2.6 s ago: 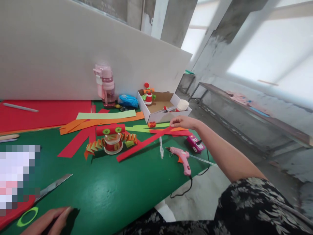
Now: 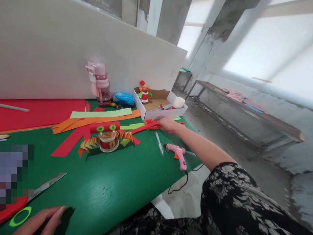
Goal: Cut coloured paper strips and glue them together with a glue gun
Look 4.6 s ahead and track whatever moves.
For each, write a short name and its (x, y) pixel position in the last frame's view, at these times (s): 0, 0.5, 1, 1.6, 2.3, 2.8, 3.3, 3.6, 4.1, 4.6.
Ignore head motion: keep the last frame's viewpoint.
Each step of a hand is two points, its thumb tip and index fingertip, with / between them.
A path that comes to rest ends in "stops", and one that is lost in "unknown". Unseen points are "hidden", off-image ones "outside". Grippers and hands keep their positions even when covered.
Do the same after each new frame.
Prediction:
narrow orange paper strip: (156, 127) (165, 123) hidden hidden outside outside outside outside (82, 231) (87, 217)
folded red paper strip: hidden hidden (154, 131) (110, 187) (112, 183) (113, 190) (115, 207) (109, 213) (106, 215) (108, 204)
right hand: (160, 128)/(155, 126) (165, 122)/(162, 123) (139, 143)/(137, 140) (99, 175)/(103, 172) (101, 177)/(103, 173) (114, 161)/(108, 170) (123, 152)/(123, 158) (120, 152)/(116, 161) (118, 157)/(110, 166) (116, 184)/(113, 178)

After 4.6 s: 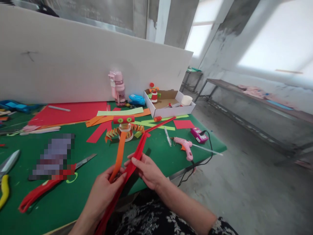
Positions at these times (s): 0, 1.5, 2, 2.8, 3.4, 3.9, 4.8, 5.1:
narrow orange paper strip: (117, 166) (198, 96) (175, 123) (185, 119) stops
folded red paper strip: (127, 175) (181, 88) (177, 123) stops
right hand: (133, 157)/(130, 157) (201, 88)/(190, 99) (180, 124)/(177, 127) (141, 119)/(139, 118) (138, 114)/(138, 112) (138, 108)/(139, 105) (141, 103)/(139, 104) (140, 102)/(139, 103)

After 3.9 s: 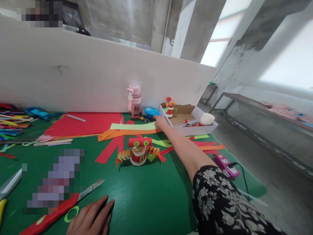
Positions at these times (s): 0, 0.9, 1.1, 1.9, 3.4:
wide pale green paper strip: (134, 127) (135, 125) (134, 125) (102, 231) (133, 232)
right hand: (152, 124)/(153, 121) (156, 120)/(154, 120) (156, 119)/(153, 119) (179, 213)/(171, 212) (174, 212)/(172, 199)

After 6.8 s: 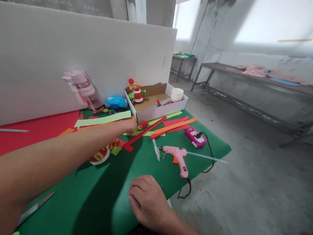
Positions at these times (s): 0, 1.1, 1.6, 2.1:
lime green paper strip: hidden (145, 123) (124, 129) (124, 129)

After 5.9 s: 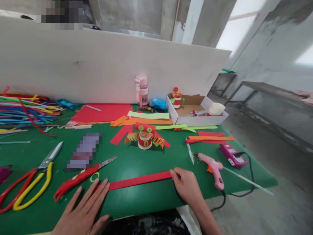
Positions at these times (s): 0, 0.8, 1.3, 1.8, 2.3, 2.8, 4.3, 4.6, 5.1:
narrow red paper strip: (139, 181) (133, 182) (144, 176) (144, 172) (140, 173) (143, 171) stops
wide orange paper strip: (149, 121) (149, 121) (149, 121) (149, 121) (149, 121) (149, 121) (149, 121) (151, 119) (142, 104)
right hand: (172, 169)/(177, 182) (172, 169)/(178, 181) (176, 166)/(183, 178) (138, 204)/(137, 176) (162, 188)/(161, 167) (122, 220)/(124, 180) (152, 190)/(151, 170) (150, 191)/(150, 171) (154, 186)/(151, 169)

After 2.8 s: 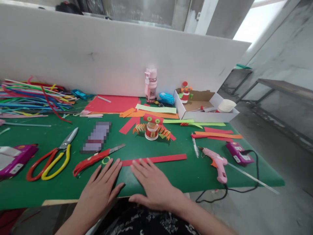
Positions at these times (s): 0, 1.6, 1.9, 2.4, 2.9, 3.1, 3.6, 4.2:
wide orange paper strip: (156, 115) (156, 115) (158, 113) (151, 98) (149, 177) (148, 183) (147, 180) (149, 179)
left hand: (123, 184)/(124, 163) (150, 118)/(150, 114) (151, 116)/(151, 112) (142, 99)/(139, 101) (135, 186)/(139, 183) (127, 188)/(136, 180) (118, 192)/(128, 182) (110, 188)/(121, 181)
right hand: (131, 198)/(132, 166) (157, 178)/(156, 160) (155, 178)/(156, 161) (159, 175)/(157, 159) (149, 197)/(139, 193) (149, 194)/(148, 182) (148, 196)/(149, 180) (159, 182)/(159, 182)

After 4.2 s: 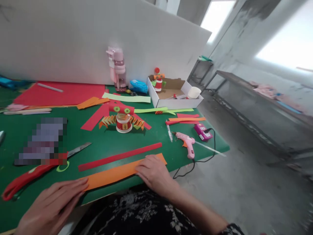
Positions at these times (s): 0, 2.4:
right hand: (134, 172)/(135, 172) (159, 155)/(159, 153)

